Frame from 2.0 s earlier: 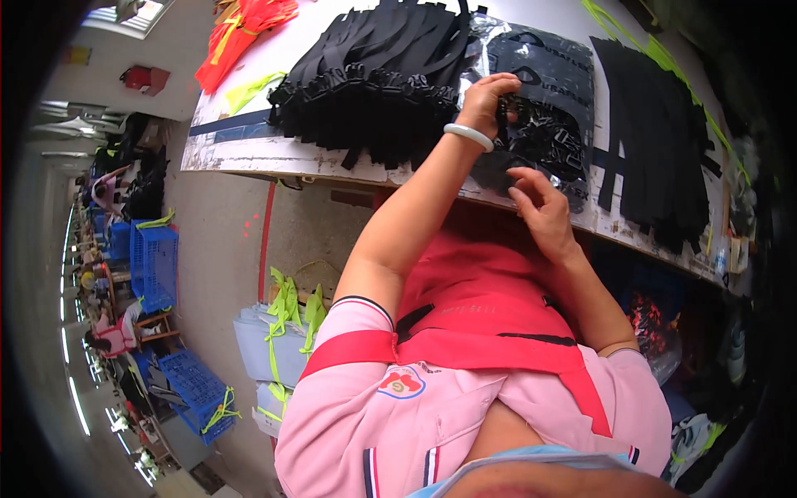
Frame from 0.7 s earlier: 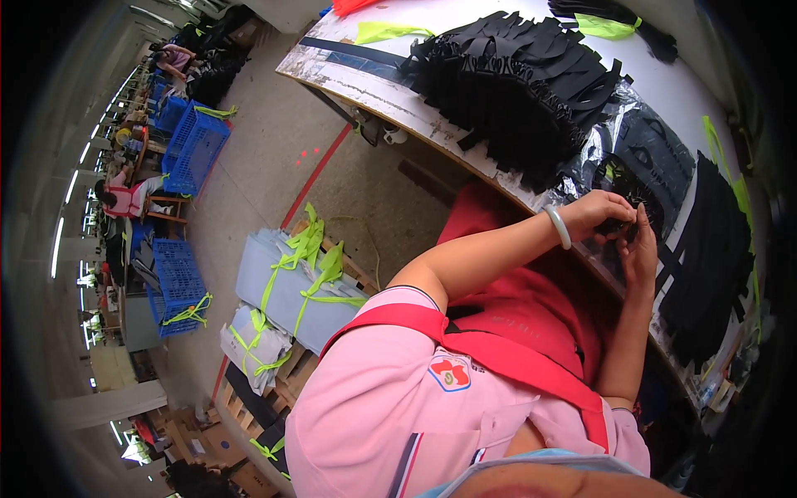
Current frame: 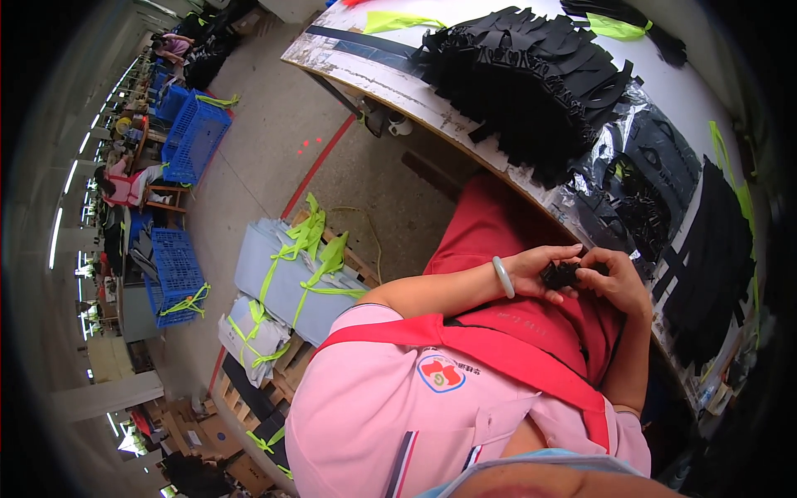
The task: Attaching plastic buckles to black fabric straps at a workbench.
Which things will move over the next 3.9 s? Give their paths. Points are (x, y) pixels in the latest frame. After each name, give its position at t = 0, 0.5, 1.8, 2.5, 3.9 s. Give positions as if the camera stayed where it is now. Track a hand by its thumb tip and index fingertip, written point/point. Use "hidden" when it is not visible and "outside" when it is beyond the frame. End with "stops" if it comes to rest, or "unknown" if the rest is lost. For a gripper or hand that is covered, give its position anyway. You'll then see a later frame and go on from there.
handful of black plastic buckles: (559, 274) (545, 274) (521, 266) (530, 276) hidden
black plastic buckle: hidden hidden (542, 240) (566, 256) hidden
black fabric strap: (676, 261) (676, 261) (676, 261) (675, 268) (632, 277)
left hand: (576, 243)/(586, 271) (568, 256)/(572, 263) (536, 238)/(542, 252) (555, 254)/(559, 268) (570, 302)/(568, 298)
right hand: (581, 271)/(583, 273) (594, 246)/(585, 227) (690, 283)/(690, 277) (662, 294)/(665, 284) (641, 276)/(632, 269)

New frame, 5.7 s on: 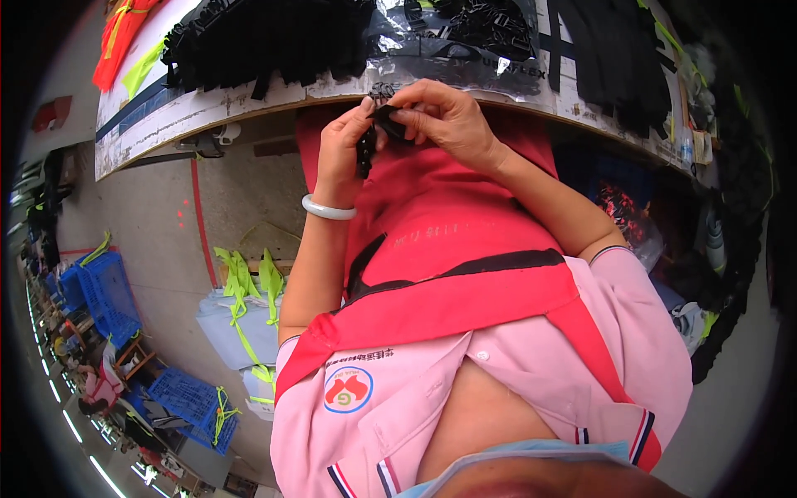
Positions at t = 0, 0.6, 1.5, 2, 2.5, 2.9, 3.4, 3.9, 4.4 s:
handful of black plastic buckles: (365, 152) (366, 148) (324, 172) (170, 95) (207, 96) (202, 85) (329, 137) (370, 169) (390, 169)
black plastic buckle: (379, 95) (375, 95) (354, 134) (175, 38) (180, 45) hidden hidden hidden hidden
black fabric strap: (390, 122) (448, 143) (363, 148) outside (202, 7) hidden hidden hidden hidden
black plastic buckle: hidden hidden hidden hidden hidden hidden (333, 99) (388, 119) (408, 133)
left hand: (369, 104)/(385, 120) (368, 104)/(372, 102) (337, 142)/(343, 130) (165, 45)/(172, 40) (186, 63)/(187, 68) (180, 52)/(188, 55) (319, 95)/(336, 91) (382, 127)/(393, 129) (399, 134)/(418, 138)
right hand: (400, 117)/(390, 107) (427, 81)/(425, 89) (366, 48)/(372, 57) outside (306, 102)/(301, 103) (236, 64)/(229, 59) (334, 105)/(341, 119) (419, 117)/(422, 119) (552, 81)/(555, 71)

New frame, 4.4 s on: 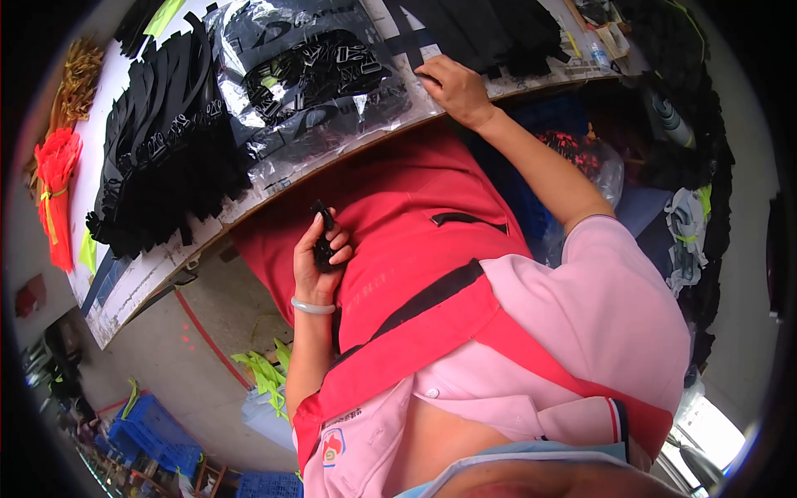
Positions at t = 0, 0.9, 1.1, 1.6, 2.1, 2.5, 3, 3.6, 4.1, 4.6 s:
handful of black plastic buckles: (323, 251) (339, 225) (334, 235) (297, 241) (277, 229) (292, 230) (284, 233) (274, 237) (292, 271) (116, 282)
black plastic buckle: (321, 212) (340, 178) (339, 186) (310, 222) (278, 190) (300, 201) (262, 207) (281, 201) (296, 222) (94, 228)
black fabric strap: (407, 37) (377, 106) (381, 115) (380, 132) (338, 218) (333, 220) (329, 166) (339, 223) (335, 270) (102, 175)
left hand: (314, 217)/(331, 211) (337, 185)/(349, 187) (341, 195)/(350, 195) (310, 229)/(308, 224) (287, 205)/(292, 198) (297, 206)/(291, 191) (264, 212)/(273, 215) (280, 211)/(276, 203) (291, 239)/(295, 227) (97, 242)/(100, 230)
right hand: (426, 82)/(423, 70) (374, 200)/(365, 196) (382, 188)/(375, 186) (430, 27)/(410, 33) (323, 202)/(329, 210) (302, 188)/(296, 189) (326, 77)/(315, 81) (296, 203)/(305, 210) (281, 193)/(294, 196) (118, 62)/(125, 54)

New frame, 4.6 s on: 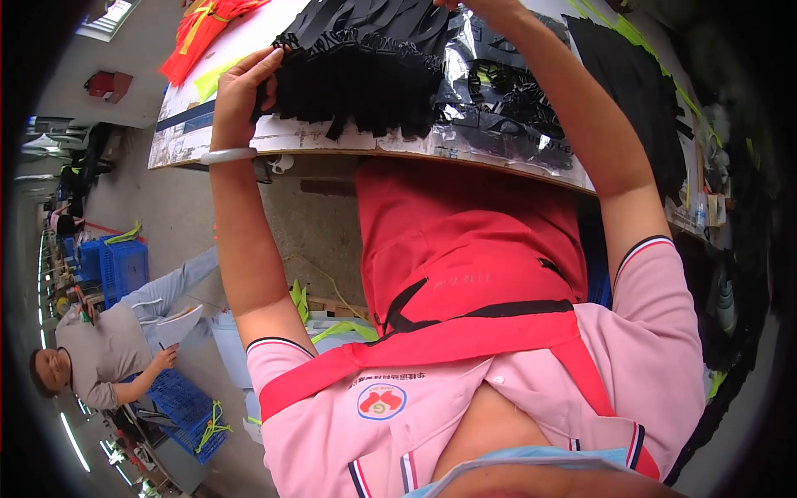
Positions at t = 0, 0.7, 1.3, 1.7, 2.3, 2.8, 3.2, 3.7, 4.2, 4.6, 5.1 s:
handful of black plastic buckles: (260, 100) (400, 185) (417, 199) (437, 216) (440, 223) (443, 227) (441, 230) (448, 228) (478, 201) (457, 207) (430, 215)
black plastic buckle: hidden hidden (423, 159) (451, 183) (454, 194) (460, 199) (459, 203) (466, 203) (504, 171) (440, 211) (449, 182)
black fabric strap: hidden hidden hidden hidden hidden hidden (625, 132) (622, 143) (547, 132) (518, 162) (470, 174)
left hand: (279, 55)/(285, 52) (389, 143)/(415, 159) (417, 159)/(434, 164) (440, 181)/(456, 185) (446, 189)/(456, 197) (450, 195)/(455, 204) (450, 198)/(453, 210) (457, 196)/(465, 203) (501, 178)/(508, 186) (440, 219)/(440, 218) (439, 180)/(448, 170)
right hand: outside (412, 182)/(399, 158) (483, 172)/(480, 168) (593, 164)/(605, 149) (598, 164)/(603, 156) (594, 163)/(601, 147) (596, 159)/(604, 154) (615, 148)/(619, 144) (522, 198)/(521, 193) (608, 118)/(596, 112) (465, 184)/(456, 173)

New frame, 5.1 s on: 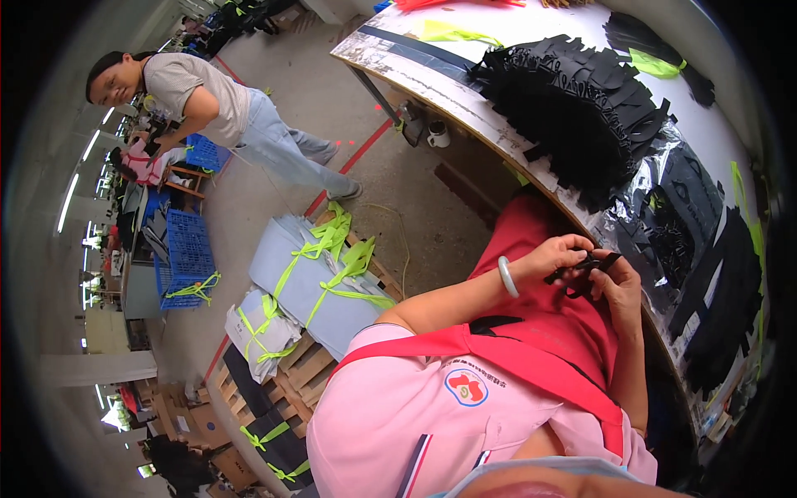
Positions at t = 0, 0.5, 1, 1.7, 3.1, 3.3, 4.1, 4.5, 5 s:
handful of black plastic buckles: (555, 274) (554, 283) hidden hidden (548, 258) (547, 257) (540, 254) (533, 249) (514, 268)
black plastic buckle: (587, 260) (587, 271) (588, 272) (584, 229) (586, 233) (566, 223) (571, 223) (567, 229) (550, 265)
black fabric strap: (600, 265) (601, 272) (599, 271) (597, 262) (577, 243) (626, 242) (569, 271) (552, 220) (521, 296)
left hand: (582, 254)/(590, 250) (581, 271)/(585, 277) (578, 269)/(577, 276) (577, 237)/(581, 237) (575, 231)/(575, 240) (568, 221)/(564, 227) (565, 224)/(568, 230) (550, 229)/(555, 233) (542, 264)/(550, 260)
right hand: (598, 270)/(596, 258) (602, 272)/(596, 264) (591, 272)/(588, 277) (613, 257)/(606, 259) (594, 251)/(596, 242) (735, 273)/(737, 267) (597, 235)/(587, 239) (571, 254)/(569, 256) (587, 239)/(586, 244)

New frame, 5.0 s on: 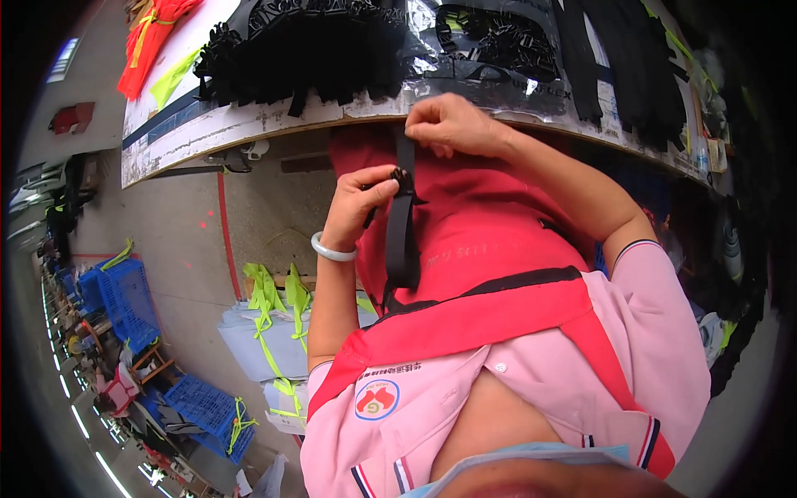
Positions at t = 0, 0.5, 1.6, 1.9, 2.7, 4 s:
handful of black plastic buckles: (370, 215) (178, 109) (382, 151) (415, 166) (474, 165) (468, 188)
black plastic buckle: (401, 178) (195, 49) hidden hidden hidden hidden
black fabric strap: (402, 230) (224, 6) hidden hidden hidden hidden
black plastic buckle: hidden hidden (417, 126) (433, 133) (491, 143) (487, 165)
black fabric strap: hidden hidden hidden hidden (572, 55) (570, 75)
left hand: (392, 186)/(397, 174) (185, 59)/(196, 52) (383, 115)/(404, 130) (426, 142)/(434, 149) (490, 150)/(495, 155) (484, 170)/(488, 174)
right hand: (413, 122)/(418, 127) outside (430, 126)/(423, 116) (461, 137)/(451, 120) (571, 112)/(571, 107) (573, 122)/(572, 110)

